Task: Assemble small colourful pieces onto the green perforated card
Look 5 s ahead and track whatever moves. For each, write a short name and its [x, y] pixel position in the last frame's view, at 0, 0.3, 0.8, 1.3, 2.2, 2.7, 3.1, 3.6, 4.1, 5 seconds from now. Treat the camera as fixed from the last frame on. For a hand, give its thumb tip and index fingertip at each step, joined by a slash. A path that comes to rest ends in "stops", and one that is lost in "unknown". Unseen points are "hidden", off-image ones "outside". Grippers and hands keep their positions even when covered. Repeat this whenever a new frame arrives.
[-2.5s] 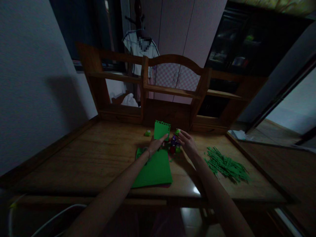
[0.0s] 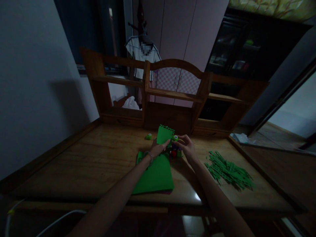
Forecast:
left hand: [171, 140]/[170, 145] [171, 140]/[169, 149] [171, 142]/[170, 148] [172, 143]/[171, 146] [173, 144]/[172, 146] stops
right hand: [176, 142]/[180, 140] [175, 144]/[178, 139] [177, 142]/[177, 136] [175, 143]/[176, 139] [174, 145]/[175, 140] stops

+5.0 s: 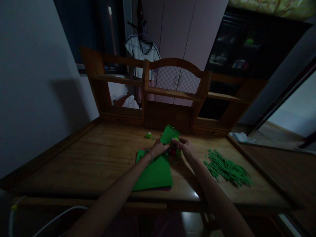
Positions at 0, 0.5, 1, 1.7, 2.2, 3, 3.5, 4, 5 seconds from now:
left hand: [172, 144]/[173, 144] [169, 138]/[168, 145] [170, 139]/[167, 145] [169, 138]/[166, 145] [170, 139]/[167, 145] [171, 139]/[167, 146] [172, 141]/[167, 148] [172, 141]/[171, 145] [172, 143]/[170, 146]

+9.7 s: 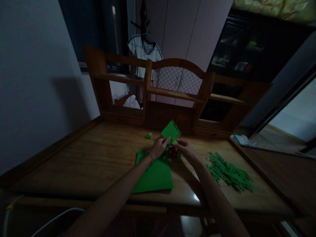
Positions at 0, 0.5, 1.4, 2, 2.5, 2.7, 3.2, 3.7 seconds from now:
small green one-eyed punch: [174, 143] [174, 142] [175, 142] [175, 142] [185, 139] [186, 139] [188, 139] [186, 142]
right hand: [175, 144]/[173, 142] [174, 144]/[173, 142] [175, 143]/[174, 143] [175, 143]/[174, 142] [188, 136]/[185, 137] [189, 137]/[187, 137] [185, 138]/[186, 137] [183, 143]/[185, 143]

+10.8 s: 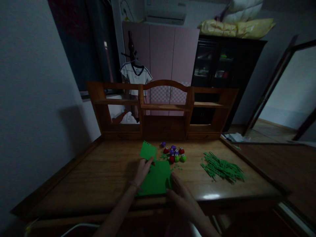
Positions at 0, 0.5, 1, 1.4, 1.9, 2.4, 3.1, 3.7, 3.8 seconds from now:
green perforated card: [148, 151] [159, 135] [158, 138] [157, 137] [156, 137] [159, 137] stops
small red one-eyed punch: [171, 159] [171, 157] [170, 152] [177, 139] [170, 141] [169, 144] stops
left hand: [153, 157]/[154, 165] [163, 139]/[163, 148] [161, 143]/[162, 151] [161, 142]/[162, 150] [160, 142]/[160, 151] [163, 143]/[163, 153] stops
right hand: [169, 191]/[172, 173] [169, 159]/[170, 152] [169, 153]/[170, 151] [176, 140]/[178, 138] [170, 145]/[171, 141] [169, 147]/[169, 144] [171, 145]/[169, 144] [169, 147]/[168, 145] [170, 147]/[168, 145]

